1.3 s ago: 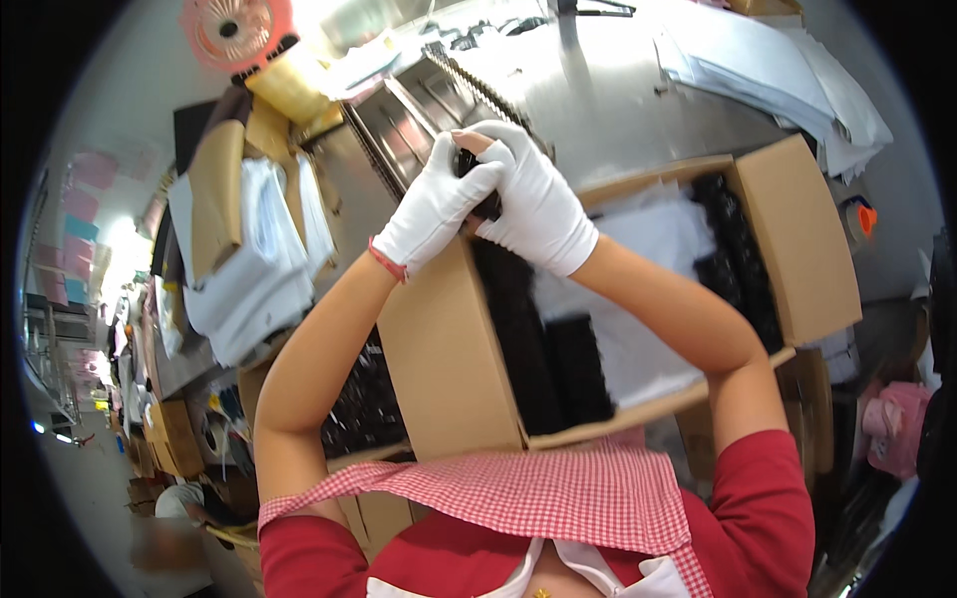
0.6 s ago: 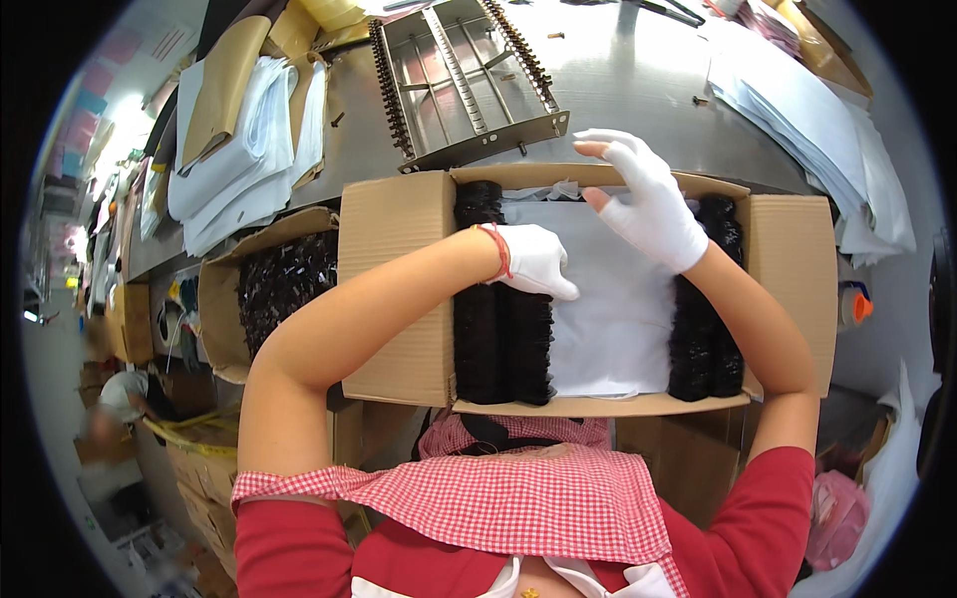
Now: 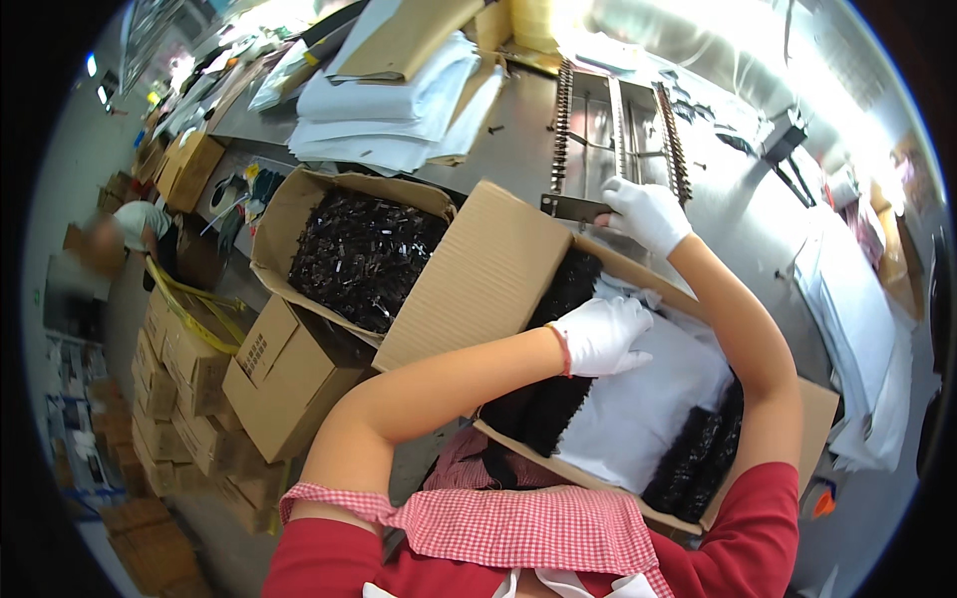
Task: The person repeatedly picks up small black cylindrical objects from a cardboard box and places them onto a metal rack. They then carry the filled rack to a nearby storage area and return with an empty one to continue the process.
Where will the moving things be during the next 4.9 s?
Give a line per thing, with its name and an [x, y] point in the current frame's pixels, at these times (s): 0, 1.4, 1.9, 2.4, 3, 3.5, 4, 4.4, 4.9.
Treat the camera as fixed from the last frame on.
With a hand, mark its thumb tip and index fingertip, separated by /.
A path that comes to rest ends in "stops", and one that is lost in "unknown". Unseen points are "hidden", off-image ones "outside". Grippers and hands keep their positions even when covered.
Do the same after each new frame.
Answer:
metal lens rack: [618, 147] [312, 201] [323, 233] [369, 203] [707, 402] outside outside outside hidden
thin metal rod: hidden [522, 204] [484, 154] [870, 493] hidden hidden hidden hidden hidden
left hand: [637, 353]/[629, 325] [316, 208]/[316, 153] [320, 242]/[329, 186] [318, 214]/[346, 137] [660, 389]/[761, 363] [577, 569]/outside [582, 476]/[605, 502] [584, 475]/[602, 499] [582, 503]/[597, 517]
right hand: [601, 219]/[613, 203] [617, 183]/[607, 183] [548, 162]/[539, 158] [872, 520]/[875, 506] [791, 509]/[815, 499] outside outside outside unknown

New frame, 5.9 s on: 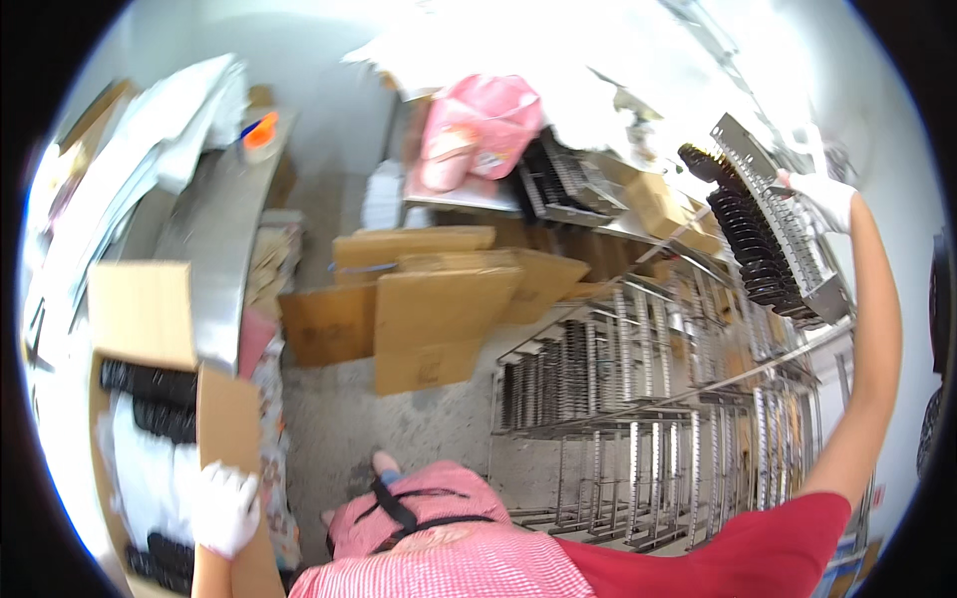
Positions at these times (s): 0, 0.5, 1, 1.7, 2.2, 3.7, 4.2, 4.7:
metal lens rack: [770, 221] [185, 422] hidden hidden hidden hidden hidden hidden
stack of dark lenses: hidden hidden hidden hidden [68, 440] [107, 515] [98, 502] hidden
left hand: [257, 498]/[252, 485] [74, 456]/[60, 416] unknown
right hand: [780, 178]/[783, 197] [245, 277]/[225, 278] unknown

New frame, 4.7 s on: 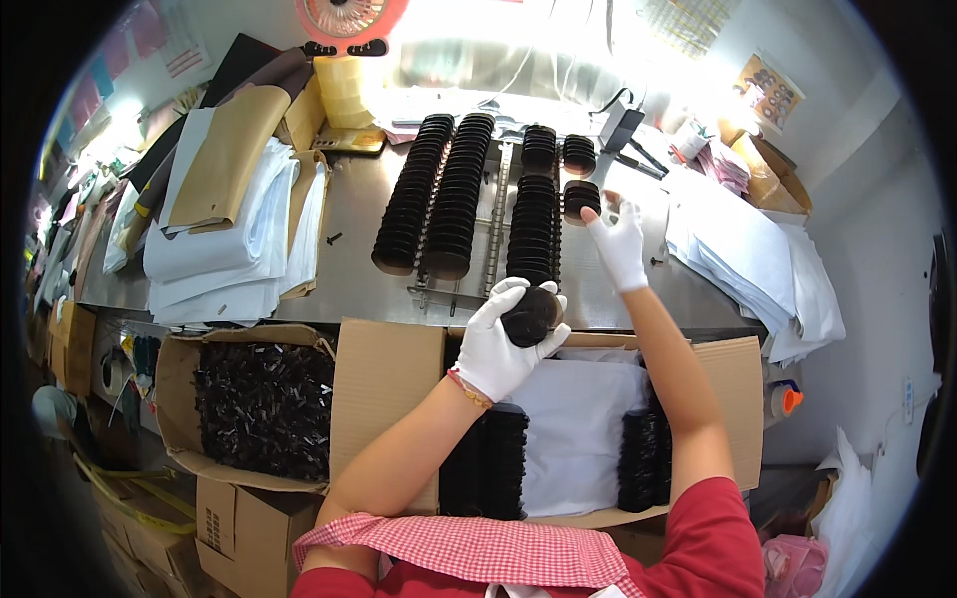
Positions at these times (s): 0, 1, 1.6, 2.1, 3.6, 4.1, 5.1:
metal lens rack: [496, 214] [496, 214] [496, 214] [496, 214] [496, 214] [484, 212] [453, 206]
stack of dark lenses: [447, 244] [447, 244] [447, 244] [447, 244] [447, 244] [436, 248] [410, 312]
left hand: [516, 290]/[519, 281] [527, 270]/[526, 265] [532, 318]/[530, 308] [532, 318]/[533, 306] [426, 319]/[397, 305] [431, 297]/[429, 283] [420, 264]/[431, 261]
right hand: [581, 215]/[590, 197] [544, 278]/[537, 234] [555, 165]/[553, 133] [561, 146]/[554, 125] [594, 369]/[595, 357] [437, 273]/[444, 229] [422, 301]/[438, 254]

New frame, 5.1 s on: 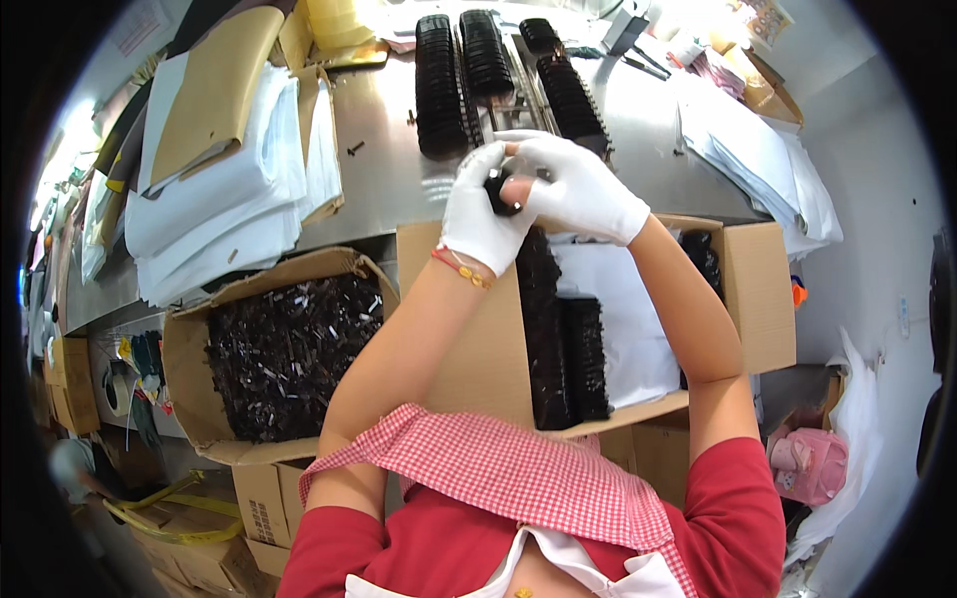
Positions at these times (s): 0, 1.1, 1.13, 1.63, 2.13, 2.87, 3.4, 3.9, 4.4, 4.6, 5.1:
stack of dark lenses: [504, 191] [514, 156] [516, 161] hidden hidden hidden [522, 160] [509, 144] [493, 127] [523, 147] [528, 165]
left hand: [493, 148]/[499, 146] [508, 121]/[510, 122] [518, 126]/[516, 127] [544, 199]/[537, 189] [536, 155]/[529, 144] [447, 115]/[411, 120] [548, 169]/[536, 164] [543, 198]/[535, 191] [504, 104]/[486, 103] [558, 161]/[543, 145] [559, 179]/[552, 170]
right hand: [506, 183]/[506, 139] [524, 122]/[511, 98] [524, 103]/[517, 83] [482, 79]/[473, 43] [521, 62]/[508, 34] [524, 148]/[513, 110] [497, 46]/[512, 28] [477, 49]/[457, 30] [499, 90]/[479, 90] [482, 25]/[485, 20] [490, 10]/[480, 3]

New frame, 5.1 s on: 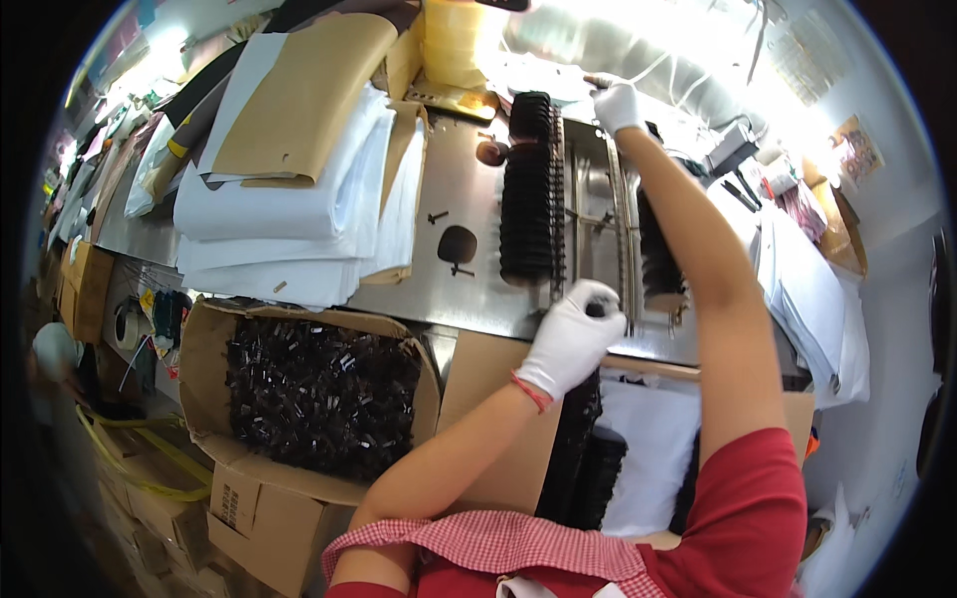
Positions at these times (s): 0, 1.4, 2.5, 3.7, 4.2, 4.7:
stack of dark lenses: [597, 308] [715, 395] hidden hidden hidden hidden
stack of dark lenses: [525, 247] [525, 247] [518, 239] [599, 305] [601, 292] [608, 286]
left hand: [620, 318]/[616, 305] [600, 381]/[616, 367] [514, 258]/[489, 194] [515, 223]/[485, 171] [496, 205]/[483, 190] [512, 184]/[490, 141]
right hand: [592, 89]/[582, 77] [700, 396]/[707, 394] [560, 330]/[576, 309] [563, 303]/[578, 269] [561, 298]/[581, 259] [565, 289]/[588, 244]

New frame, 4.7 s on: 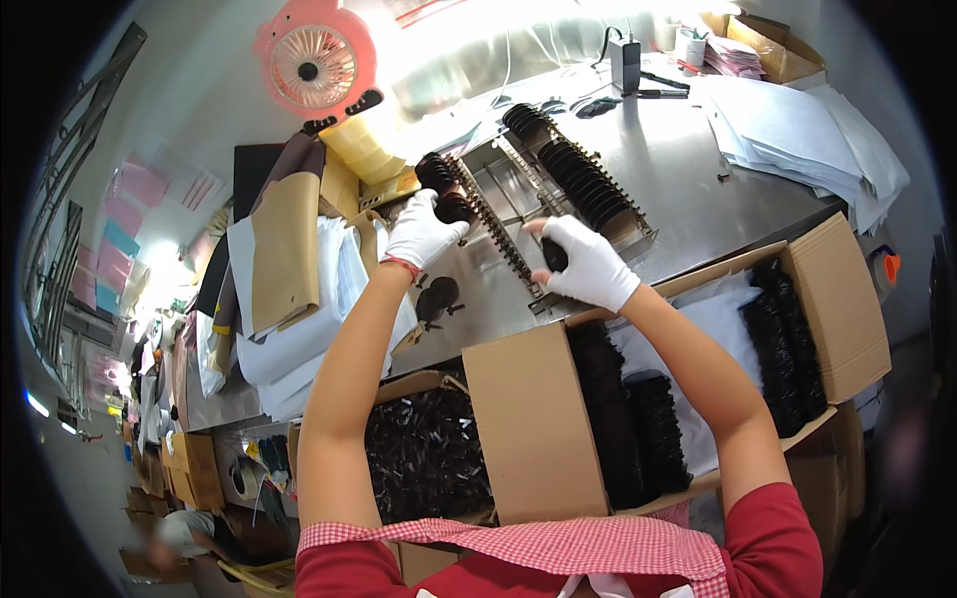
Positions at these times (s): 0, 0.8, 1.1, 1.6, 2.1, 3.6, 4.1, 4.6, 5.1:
stack of dark lenses: [553, 253] [515, 259] [555, 270] [565, 268] [556, 240] hidden hidden hidden hidden
stack of dark lenses: [586, 187] [586, 187] [586, 187] [586, 187] [586, 187] [582, 202] [581, 187] [600, 236] [591, 257]
left hand: [467, 221]/[438, 200] [504, 245]/[508, 243] [449, 197]/[416, 160] [461, 192]/[446, 179] [450, 175]/[436, 169] [598, 228]/[547, 185] [589, 215]/[578, 207] [585, 248]/[575, 245] [581, 192]/[548, 171]
right hand: [537, 275]/[530, 231] [502, 280]/[493, 220] [548, 295]/[538, 256] [562, 304]/[536, 271] [527, 265]/[534, 216] [593, 305]/[583, 281] [578, 328]/[564, 280] [583, 256]/[592, 212] [594, 275]/[582, 249]

